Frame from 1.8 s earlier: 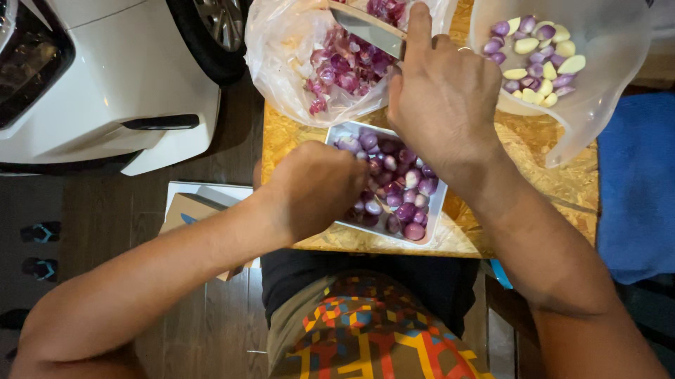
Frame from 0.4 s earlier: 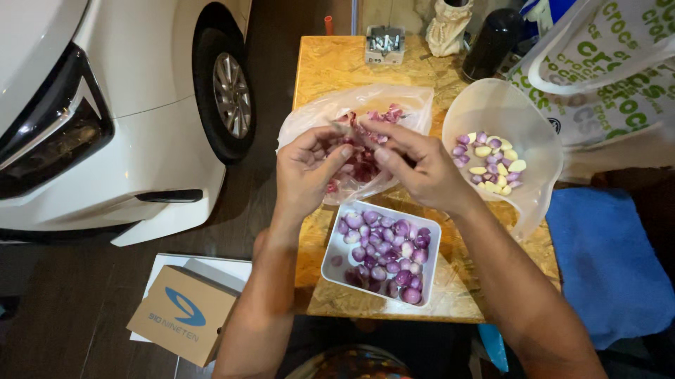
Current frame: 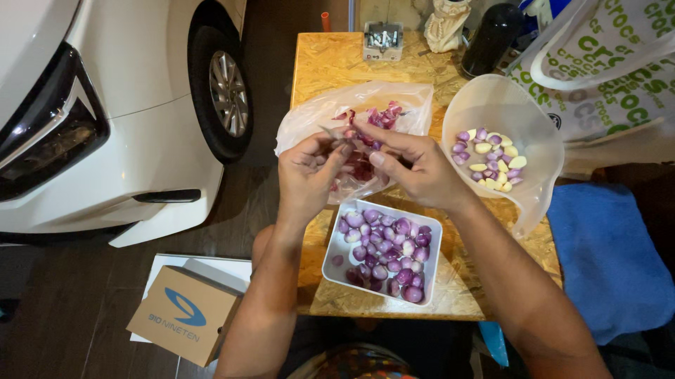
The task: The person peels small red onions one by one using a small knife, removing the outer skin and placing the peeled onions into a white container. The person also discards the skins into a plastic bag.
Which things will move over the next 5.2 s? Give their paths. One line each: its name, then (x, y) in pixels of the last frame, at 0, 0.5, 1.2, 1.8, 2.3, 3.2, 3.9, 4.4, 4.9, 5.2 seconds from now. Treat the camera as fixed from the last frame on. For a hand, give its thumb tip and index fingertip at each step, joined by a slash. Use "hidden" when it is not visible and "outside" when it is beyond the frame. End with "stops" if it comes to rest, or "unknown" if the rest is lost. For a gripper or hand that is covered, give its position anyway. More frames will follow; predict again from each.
small kitchen knife: (364, 145) (363, 146) (368, 141) (380, 131) (384, 128) (387, 130) (384, 120) (388, 120) (364, 140) (365, 141)
small red onion: (346, 138) (348, 143) (348, 136) (352, 137) (362, 146) (369, 149) (354, 138) stops
left hand: (344, 149)/(349, 133) (353, 151)/(353, 140) (349, 148)/(352, 128) (344, 145)/(346, 132) (357, 151)/(357, 140) (363, 159)/(364, 143) (338, 145)/(349, 129) (340, 142)/(350, 133) (343, 140)/(351, 130) (347, 144)/(352, 129)
right hand: (373, 160)/(360, 124) (375, 157)/(361, 131) (385, 146)/(363, 137) (385, 140)/(374, 122) (372, 152)/(369, 142) (380, 146)/(378, 146) (388, 132)/(385, 126) (386, 129)/(396, 117) (378, 154)/(364, 121) (376, 153)/(362, 127)

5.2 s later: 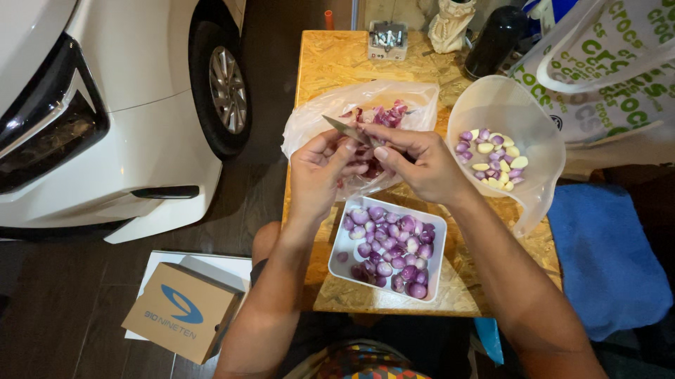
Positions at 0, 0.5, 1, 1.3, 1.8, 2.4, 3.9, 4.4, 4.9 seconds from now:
small kitchen knife: (368, 140) (370, 137) (369, 140) (370, 140) (385, 121) (369, 152) (373, 137) (364, 146) (367, 137)
left hand: (350, 142)/(355, 128) (349, 143)/(350, 129) (354, 149)/(354, 130) (354, 149)/(357, 132) (345, 145)/(353, 125) (348, 151)/(353, 130) (346, 149)/(348, 136) stops
right hand: (379, 152)/(366, 126) (379, 149)/(366, 128) (387, 148)/(366, 134) (391, 148)/(368, 138) (402, 132)/(380, 121) (380, 167)/(364, 133) (392, 145)/(369, 132) (377, 156)/(357, 129) (387, 149)/(366, 132)

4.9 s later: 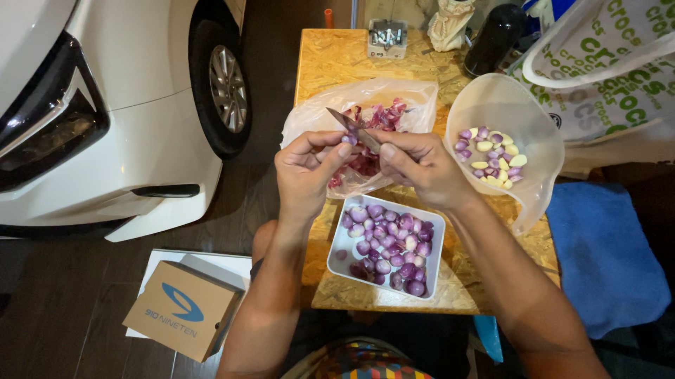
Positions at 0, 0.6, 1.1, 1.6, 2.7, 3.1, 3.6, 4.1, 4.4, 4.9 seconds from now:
small kitchen knife: (366, 138) (365, 143) (371, 144) (371, 141) (381, 133) (387, 120) (377, 141) (360, 141) (366, 141) (355, 154)
small red onion: (349, 140) (349, 140) (352, 147) (348, 143) (337, 139) (332, 134) (345, 139) stops
left hand: (344, 148)/(344, 136) (342, 145)/(346, 133) (344, 156)/(348, 141) (339, 153)/(341, 130) (339, 148)/(333, 129) (332, 143)/(329, 123) (345, 151)/(338, 129) (344, 146)/(342, 133) (339, 146)/(338, 129) (339, 147)/(334, 125)
right hand: (386, 150)/(365, 133) (384, 153)/(361, 139) (387, 150)/(362, 148) (390, 145)/(363, 138) (399, 137)/(376, 126) (402, 126)/(385, 109) (376, 160)/(365, 117) (370, 152)/(354, 130) (373, 150)/(356, 126) (364, 164)/(351, 123)

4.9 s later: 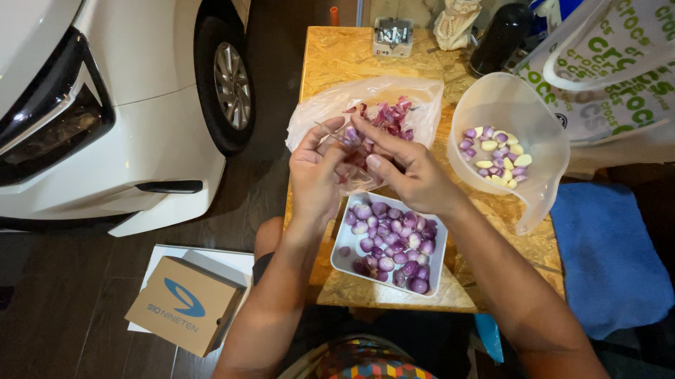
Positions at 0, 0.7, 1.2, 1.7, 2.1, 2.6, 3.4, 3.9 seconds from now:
small kitchen knife: (361, 151) (367, 145) (364, 131) (370, 140) (367, 131) (380, 125) (394, 122) (404, 137)
left hand: (344, 143)/(340, 121) (348, 143)/(346, 128) (342, 142)/(346, 125) (349, 144)/(347, 128) (346, 144)/(345, 127) (344, 139)/(349, 123) (354, 147)/(364, 133) (362, 273)/(362, 268)
right hand: (370, 161)/(357, 120) (378, 153)/(362, 127) (381, 148)/(366, 123) (374, 152)/(362, 118) (380, 148)/(364, 124) (392, 140)/(379, 121) (400, 134)/(388, 115) (398, 142)/(400, 139)

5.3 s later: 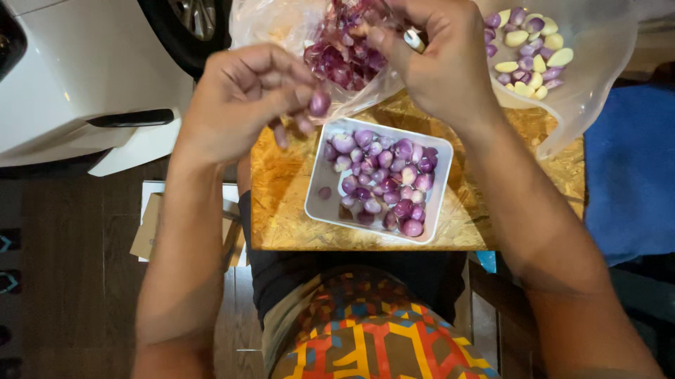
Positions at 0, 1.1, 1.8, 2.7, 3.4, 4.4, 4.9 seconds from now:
small kitchen knife: (406, 28) outside (351, 26) outside (372, 3) (354, 5) outside
small red onion: (319, 103) (360, 12) (335, 10) (339, 6) (339, 15) (341, 3) (333, 4)
left hand: (307, 86)/(313, 79) (343, 33)/(348, 11) (322, 23)/outside (333, 23)/(341, 3) (328, 14)/outside (339, 21)/outside (324, 10)/outside
right hand: (375, 36)/(370, 21) (375, 32)/(373, 19) (369, 50)/outside (383, 16)/outside outside/(368, 5) (372, 26)/outside (389, 11)/outside

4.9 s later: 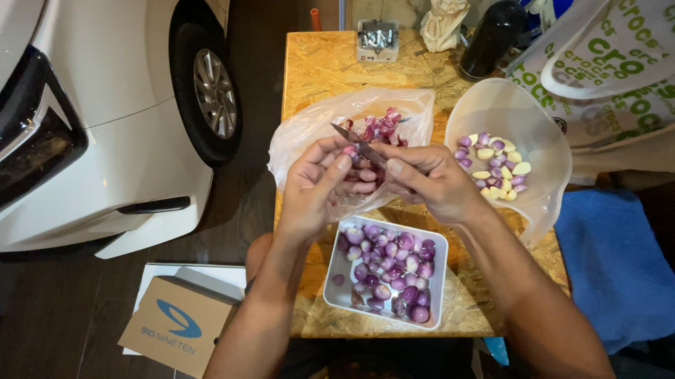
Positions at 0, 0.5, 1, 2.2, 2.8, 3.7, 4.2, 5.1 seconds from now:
small kitchen knife: (372, 155) (374, 145) (380, 149) (361, 163) (361, 164) (382, 156) (365, 162) (363, 159)
left hand: (344, 158)/(354, 146) (325, 151)/(348, 138) (326, 150)/(349, 144) (332, 154)/(350, 138) (339, 162)/(350, 146) (337, 162)/(349, 144) (345, 163)/(347, 139) (354, 171)/(357, 150)
right hand: (391, 165)/(367, 148) (392, 159)/(373, 132) (387, 159)/(371, 135) (372, 176)/(363, 136) (372, 177)/(359, 144) (384, 170)/(370, 130) (375, 177)/(362, 139) (379, 174)/(367, 142)

